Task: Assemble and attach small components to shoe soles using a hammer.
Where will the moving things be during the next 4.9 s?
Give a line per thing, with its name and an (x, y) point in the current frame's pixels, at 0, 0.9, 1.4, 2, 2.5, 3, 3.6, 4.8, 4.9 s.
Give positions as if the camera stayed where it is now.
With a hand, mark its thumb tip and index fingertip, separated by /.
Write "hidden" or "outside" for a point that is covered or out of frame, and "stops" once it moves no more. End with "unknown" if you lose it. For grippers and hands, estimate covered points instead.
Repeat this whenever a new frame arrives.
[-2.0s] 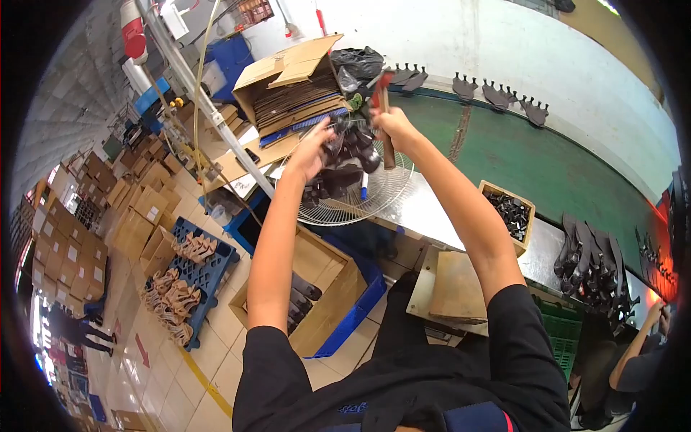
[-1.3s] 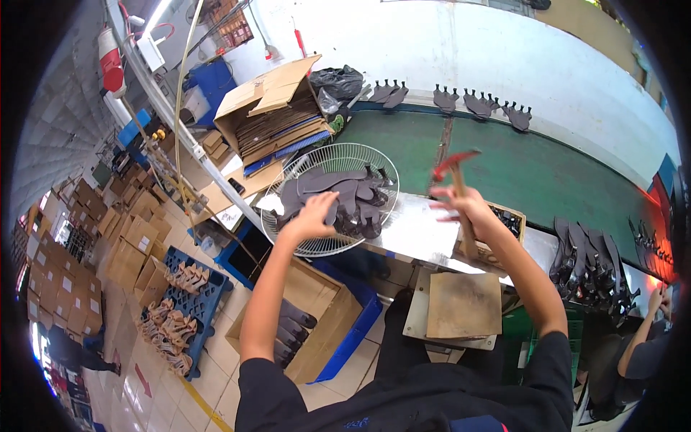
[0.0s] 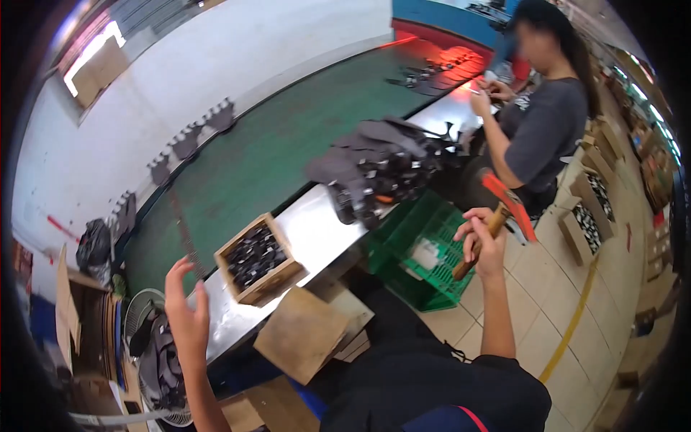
red-headed hammer with wooden handle: (493, 224) (494, 255) (457, 135) (422, 130) (237, 150) (163, 348) (468, 267) (468, 257) (451, 256)
dark heeled shoe sole: hidden (393, 137) (388, 108) (104, 240) (158, 365) (159, 377) (159, 377) hidden hidden
dark heeled shoe sole: hidden (436, 131) (431, 127) (402, 129) (189, 169) (162, 352) (167, 339) hidden hidden
dark heeled shoe sole: hidden hidden hidden hidden hidden (336, 176) (343, 172) (275, 220) (273, 280)
left hand: (197, 286)/(190, 268) (430, 166)/(422, 145) (391, 100)/(379, 104) (103, 246)/(101, 253) (179, 377)/(160, 376) (243, 395)/(232, 382) (379, 155)/(361, 157) (275, 180)/(264, 208) (291, 251)/(254, 233)
right hand: (476, 218)/(468, 218) (484, 250)/(476, 251) (446, 131)/(442, 132) (417, 138)/(419, 136) (230, 172)/(233, 164) (177, 357)/(171, 346) (449, 269)/(447, 272) (447, 255)/(444, 257) (432, 254)/(429, 257)

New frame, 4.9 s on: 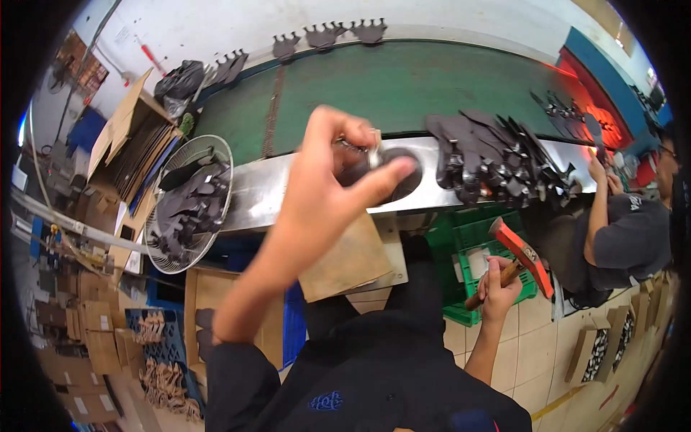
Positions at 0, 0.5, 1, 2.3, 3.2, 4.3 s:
red-headed hammer with wooden handle: (507, 273) (498, 281) (481, 276) (395, 253) (384, 237) (346, 237)
dark heeled shoe sole: (380, 173) (356, 265) (353, 272) (343, 282) (353, 278) (360, 291)
small black heel tip: hidden hidden hidden (344, 263) (324, 219) (325, 246)
left hand: (405, 161)/(371, 125) (346, 220)/(327, 193) (340, 219)/(339, 203) (335, 269)/(340, 256) (336, 240)/(319, 219) (337, 243)/(332, 229)
right hand: (493, 260)/(488, 261) (478, 266)/(473, 263) (460, 265)/(455, 263) (356, 267)/(355, 253) (363, 256)/(360, 246) (346, 243)/(339, 229)

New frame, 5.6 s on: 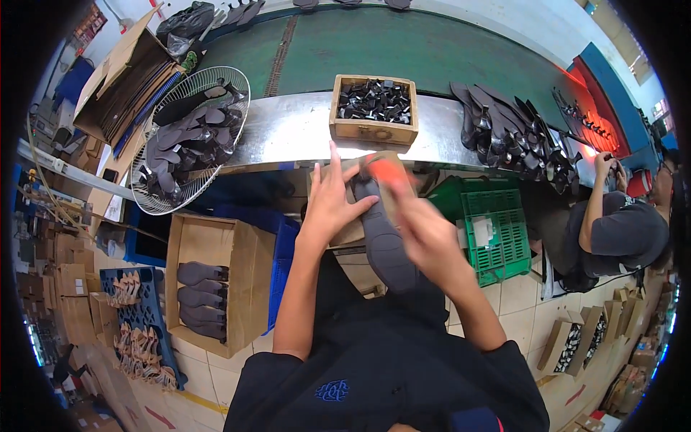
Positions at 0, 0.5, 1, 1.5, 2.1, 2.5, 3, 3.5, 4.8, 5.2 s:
red-headed hammer with wooden handle: (399, 198) (431, 186) (377, 211) stops
dark heeled shoe sole: (383, 238) (385, 246) (379, 329) (384, 379) (386, 391) (391, 390) (393, 391) (400, 364) (411, 350) (482, 305)
small black heel tip: (364, 176) (368, 194) (384, 281) (425, 352) (428, 363) (438, 371) (439, 366) (425, 320) hidden hidden
left hand: (375, 200)/(330, 142) (366, 206)/(367, 191) (387, 303)/(394, 294) (405, 370)/(416, 365) (402, 381)/(404, 375) (408, 385)/(417, 383) (410, 383)/(415, 378) (422, 339)/(434, 357) (410, 333)/(429, 315) (432, 327)/(447, 313)
right hand: (398, 221)/(397, 181) (428, 205)/(430, 170) (405, 298)/(380, 270) (427, 359)/(409, 336) (436, 367)/(425, 343) (434, 375)/(425, 352) (443, 371)/(429, 347) (439, 323)/(400, 328) (410, 315)/(396, 307) (496, 268)/(488, 251)

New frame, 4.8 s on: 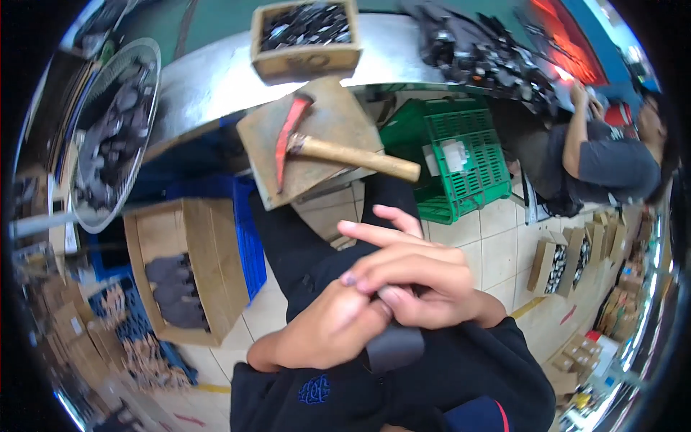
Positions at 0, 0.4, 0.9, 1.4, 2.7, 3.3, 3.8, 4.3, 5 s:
red-headed hammer with wooden handle: (329, 152) (329, 152) (329, 152) (329, 152) (329, 152) (329, 152) (329, 152) (439, 154) (461, 178)
dark heeled shoe sole: (393, 340) (483, 261) (500, 279) (459, 293) (140, 231) (90, 114) hidden hidden hidden
small black heel tip: hidden hidden (483, 250) (436, 243) hidden hidden hidden hidden hidden
dark heeled shoe sole: hidden hidden hidden hidden (445, 2) (427, 18) (175, 116) (308, 176) (305, 161)
left hand: (389, 308)/(409, 278) (416, 291)/(431, 267) (428, 345)/(446, 326) (402, 358)/(419, 342) (118, 228)/(121, 200) (215, 108)/(200, 82) (206, 109)/(161, 87) (277, 115)/(248, 95) (285, 34)/(277, 26)
right hand: (384, 290)/(364, 284) (484, 207)/(472, 187) (493, 258)/(488, 210) (453, 260)/(423, 220) (438, 82)/(432, 65) (411, 0)/(420, 4) (294, 132)/(309, 24) (435, 204)/(442, 208) (438, 185)/(429, 196)

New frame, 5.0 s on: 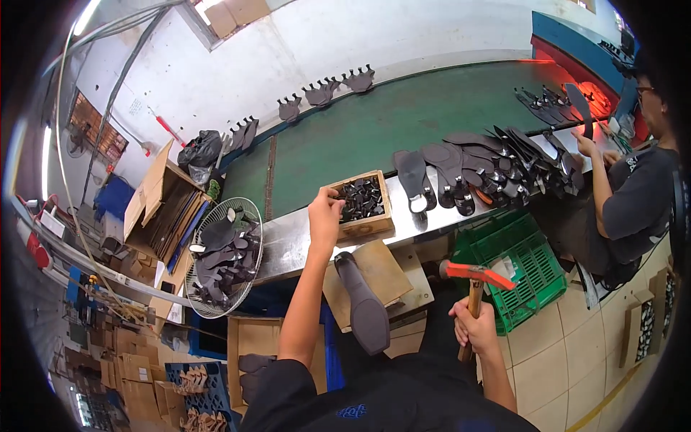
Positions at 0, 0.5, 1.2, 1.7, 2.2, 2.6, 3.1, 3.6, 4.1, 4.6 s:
red-headed hammer with wooden handle: (475, 296) (443, 301) (450, 398) (444, 424) (435, 370) (470, 354) (433, 292) (371, 260) (359, 277) (359, 255)
dark heeled shoe sole: (363, 303) (363, 303) (363, 303) (363, 303) (363, 303) (370, 290) (380, 305) (389, 316) stops
small black heel tip: (337, 199) (385, 316) (409, 410) (406, 425) (396, 389) (429, 358) (401, 303) (356, 270) stops
left hand: (344, 204)/(337, 198) (367, 321)/(351, 306) (404, 417)/(397, 414) (399, 429)/(392, 424) (391, 397)/(380, 379) (340, 251)/(326, 241) (362, 262)/(356, 257) (364, 277)/(360, 265) stops
right hand: (457, 305)/(453, 314) (410, 329)/(409, 313) (417, 415)/(404, 402) (414, 430)/(407, 416) (405, 389)/(403, 375) (434, 364)/(436, 355) (405, 311)/(407, 303) (362, 273)/(362, 263) (366, 281)/(358, 273) (367, 272)/(358, 251)

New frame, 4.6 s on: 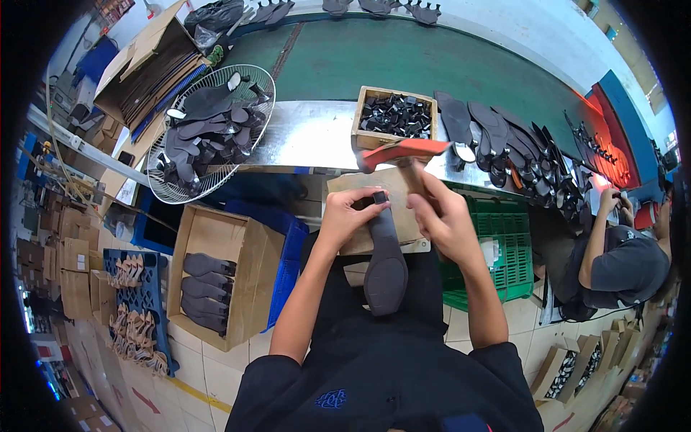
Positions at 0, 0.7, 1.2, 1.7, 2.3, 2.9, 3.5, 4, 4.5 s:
red-headed hammer with wooden handle: (412, 177) (432, 230) (443, 213) (403, 224) stops
dark heeled shoe sole: (385, 257) (386, 258) (388, 264) (398, 356) (398, 399) (417, 311) (404, 297) (209, 148) (208, 135)
small black heel tip: (380, 197) (385, 197) (384, 207) (411, 307) (446, 368) hidden hidden hidden hidden
dark heeled shoe sole: (457, 126) (457, 126) (457, 126) (457, 126) (457, 126) (457, 126) (457, 126) (464, 129) (456, 191)
left hand: (385, 205)/(384, 191) (391, 223)/(354, 161) (383, 228)/(386, 202) (411, 332)/(415, 325) (426, 391)/(428, 386) (410, 283)/(418, 296) (396, 274)/(409, 267) (189, 149)/(169, 144) (127, 355)/(86, 210)
right hand: (414, 200)/(412, 171) (427, 249)/(425, 221) (440, 234)/(439, 207) (413, 290)/(398, 267) (446, 380)/(435, 350) (427, 273)/(423, 239) (436, 248)/(431, 222) (469, 158)/(472, 149) (553, 169)/(519, 182)

